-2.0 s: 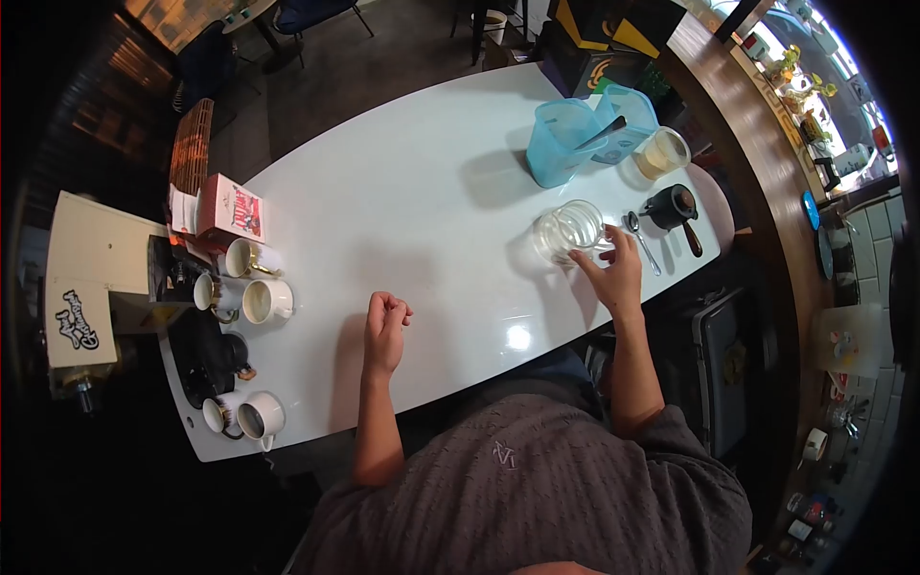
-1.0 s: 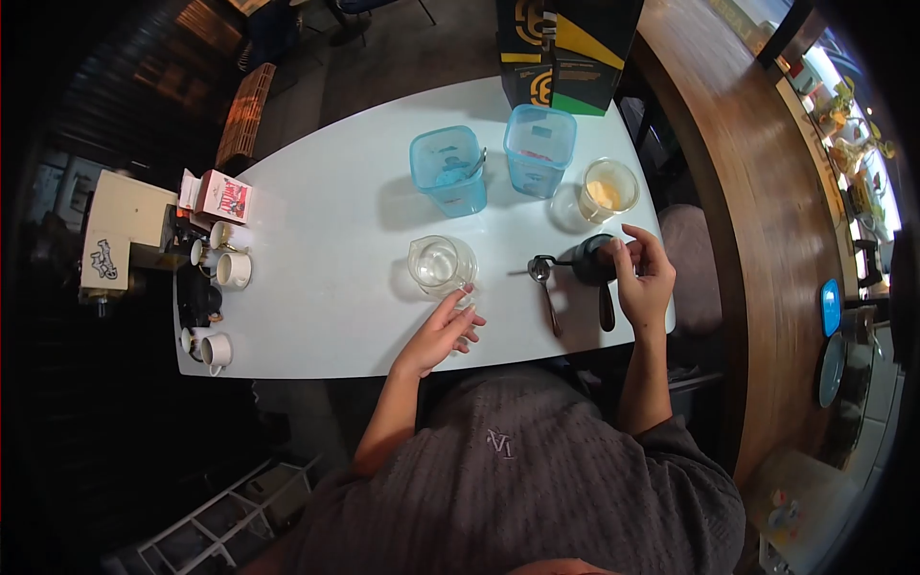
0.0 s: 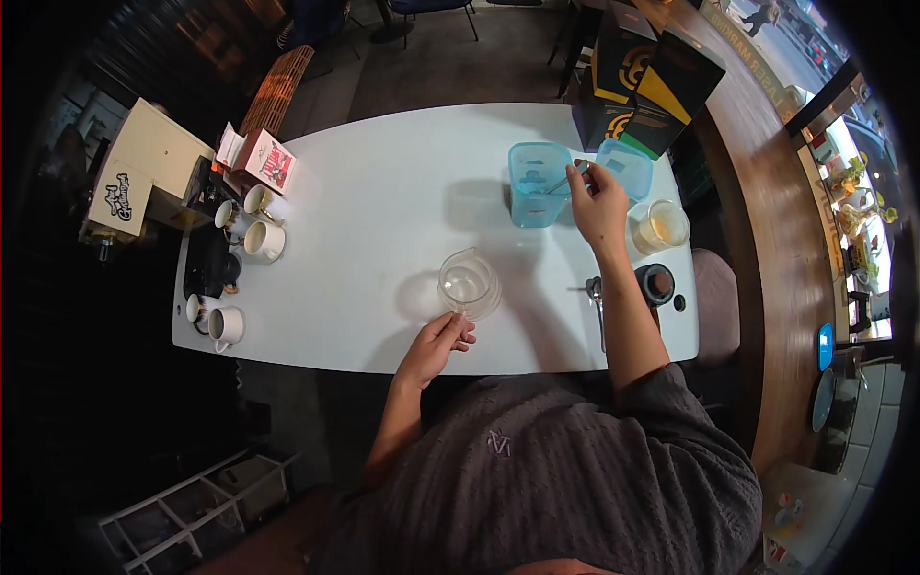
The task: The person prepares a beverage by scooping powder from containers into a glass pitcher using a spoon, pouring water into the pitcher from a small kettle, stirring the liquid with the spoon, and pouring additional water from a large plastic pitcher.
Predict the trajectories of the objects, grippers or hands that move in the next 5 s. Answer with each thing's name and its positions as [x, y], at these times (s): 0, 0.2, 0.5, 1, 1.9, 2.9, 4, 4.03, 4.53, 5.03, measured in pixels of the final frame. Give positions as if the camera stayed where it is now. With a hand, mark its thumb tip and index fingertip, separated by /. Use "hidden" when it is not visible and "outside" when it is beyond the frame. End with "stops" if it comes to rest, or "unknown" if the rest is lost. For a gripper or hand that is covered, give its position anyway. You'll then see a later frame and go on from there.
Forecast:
clear glass pitcher: [469, 283] [456, 292] [431, 294] [437, 286] [501, 293] [438, 287] [474, 289] [473, 289] [478, 291] [493, 284]
large long-handled metal spoon: [563, 180] [550, 184] [552, 184] [587, 182] [644, 229] [539, 223] [631, 175] [642, 175] [630, 182] [636, 183]
left hand: [458, 315]/[471, 327] [441, 322]/[453, 338] [412, 328]/[423, 344] [416, 318]/[425, 340] [480, 311]/[488, 327] [404, 310]/[419, 320] [456, 316]/[470, 326] stops
right hand: [569, 170]/[577, 167] [555, 162]/[561, 169] [570, 156]/[567, 170] [633, 169]/[618, 178] [712, 240]/[691, 236] [611, 211]/[593, 217] [662, 204]/[656, 194] [674, 202]/[668, 192] [646, 166]/[645, 171] [652, 170]/[649, 179]

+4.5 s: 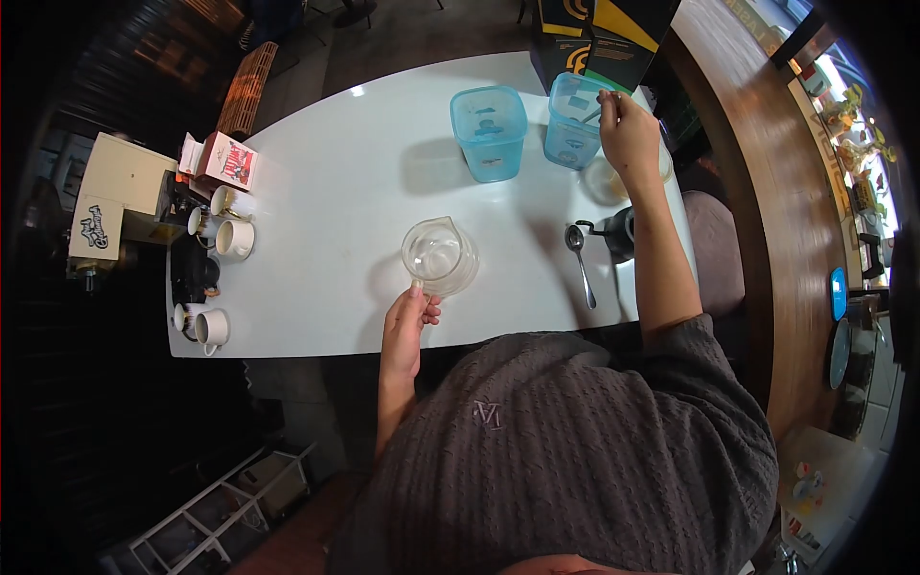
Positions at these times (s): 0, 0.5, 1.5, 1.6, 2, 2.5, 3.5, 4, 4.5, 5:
clear glass pitcher: [438, 256] [453, 247] [484, 228] [481, 226] [458, 253] [438, 266] [472, 226] [449, 252] [428, 271] [449, 259]
large long-handled metal spoon: [592, 115] [601, 117] [568, 200] [552, 230] [616, 105] [592, 114] [559, 187] [599, 110] [601, 113] [637, 105]
right hand: [605, 94]/[606, 101] [614, 98]/[614, 110] [644, 233]/[630, 223] [605, 266]/[604, 255] [641, 99]/[638, 97] [606, 92]/[609, 105] [633, 193]/[621, 189] [616, 90]/[618, 96] [619, 90]/[619, 101] [692, 101]/[678, 106]

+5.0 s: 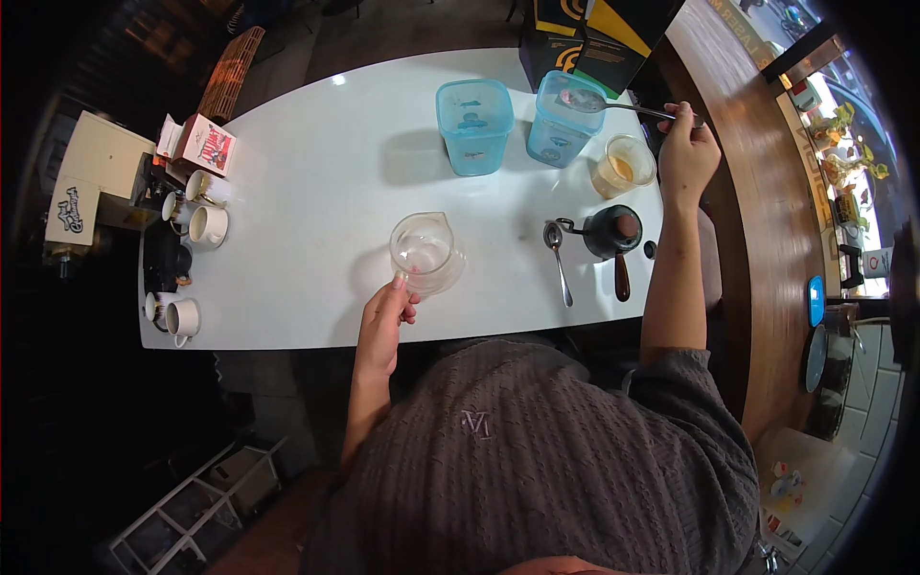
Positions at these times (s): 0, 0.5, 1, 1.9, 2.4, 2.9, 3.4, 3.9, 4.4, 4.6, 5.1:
clear glass pitcher: [427, 252] [464, 226] [453, 249] [489, 262] [489, 281] [462, 285] [457, 280] [468, 270] [472, 269] [474, 266] [473, 255]
large long-handled metal spoon: [627, 106] [557, 192] [604, 111] [597, 127] stops
black gooseneck kettle with wooden handle: [612, 231] [612, 231] [612, 231] [612, 231] [597, 225] [583, 223] [550, 206] [525, 213] stops
left hand: [395, 278]/[417, 292] [436, 253]/[454, 268] [424, 284]/[441, 289] [443, 283]/[451, 308] [444, 294]/[461, 316] [430, 305]/[437, 319] [426, 304]/[433, 315] [429, 298]/[450, 313] [436, 295]/[456, 310] [438, 294]/[458, 309] [442, 292]/[459, 300]
right hand: [683, 106]/[668, 110] [642, 209]/[623, 201] [650, 104]/[642, 102] [639, 246]/[654, 246] [618, 257]/[605, 272] [621, 257]/[611, 272] [610, 244]/[596, 259] [581, 246]/[570, 246] [577, 246]/[573, 240] stops

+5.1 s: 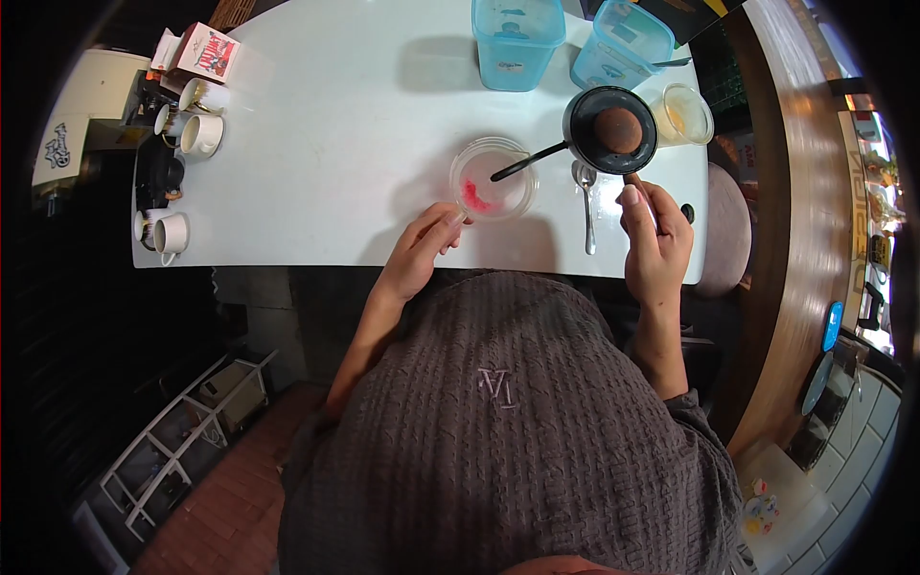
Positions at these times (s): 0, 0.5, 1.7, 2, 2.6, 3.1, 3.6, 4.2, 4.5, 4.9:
clear glass pitcher: [493, 178] [504, 184] [487, 183] [495, 206] [505, 186] [504, 185] [490, 187] [498, 186] [478, 190] [484, 176]

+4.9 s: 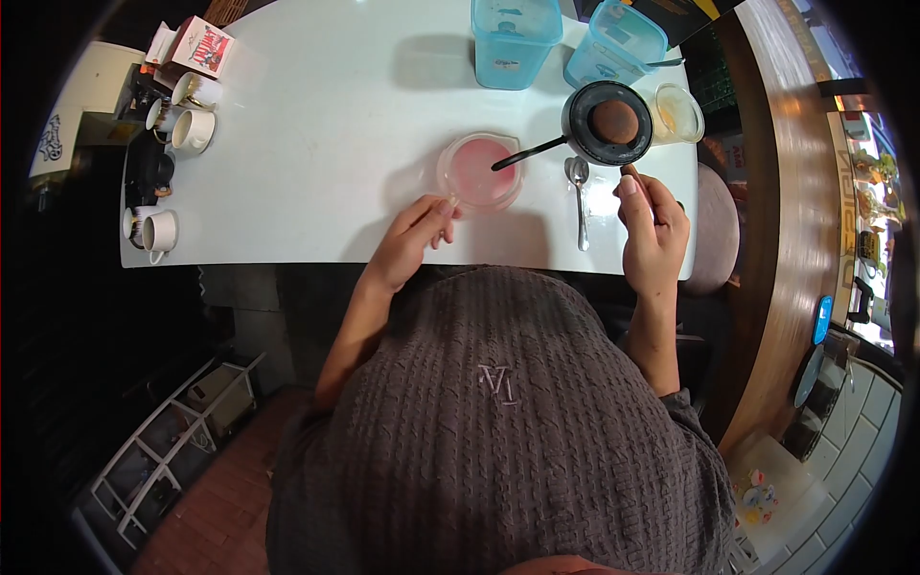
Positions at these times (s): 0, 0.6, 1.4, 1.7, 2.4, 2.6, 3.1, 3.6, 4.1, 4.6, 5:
clear glass pitcher: [480, 171] [497, 173] [505, 173] [505, 171] [504, 169] [505, 167] [503, 167] [502, 168] stops
black gooseneck kettle with wooden handle: [607, 124] [622, 150] [656, 185] stops
small metal spoon: [579, 201] [579, 201] [579, 201] [579, 201] [629, 206] [567, 164] [519, 162] [519, 149] [514, 161] [496, 166] [500, 151]
left hand: [443, 203]/[464, 219] [467, 197]/[484, 214] [468, 186]/[480, 211] [470, 186]/[478, 210] [465, 190]/[468, 208] [468, 191]/[472, 212] [458, 197]/[463, 206] [456, 199]/[464, 201] [460, 205]/[463, 205] [444, 219]/[452, 198] [442, 214]/[448, 200]
right hand: [626, 184]/[620, 177] [646, 194]/[625, 205] [667, 218]/[649, 225] [611, 253]/[615, 249] [666, 231]/[660, 224] [599, 182]/[595, 174] [529, 167]/[530, 155] [535, 162]/[527, 152] [522, 171]/[522, 163] [501, 177]/[503, 171] [514, 167]/[514, 160]

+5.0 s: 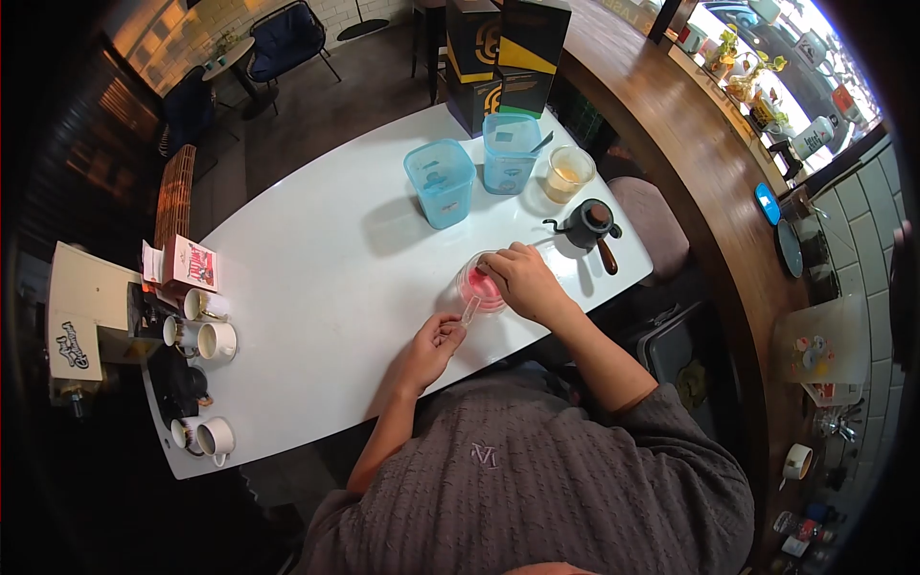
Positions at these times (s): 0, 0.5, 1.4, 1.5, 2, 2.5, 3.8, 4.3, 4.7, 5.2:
small metal spoon: [480, 269] [479, 275] [485, 268] [478, 272] [483, 271] [485, 270] [493, 270] [495, 266] [487, 281] [521, 289]
left hand: [464, 329]/[461, 319] [462, 329]/[462, 319] [470, 319]/[466, 312] [470, 317]/[467, 311] [473, 313]/[473, 312] [475, 314]/[474, 313] [474, 316]/[473, 316] [475, 317]/[473, 317] [477, 321]/[473, 317] [456, 342]/[450, 328]
right hand: [493, 274]/[491, 270] [494, 283]/[491, 277] [498, 271]/[492, 265] [495, 277]/[489, 271] [498, 278]/[493, 272] [500, 276]/[495, 269] [503, 281]/[497, 273] [503, 279]/[498, 269] [499, 291]/[491, 282] [530, 313]/[529, 302]

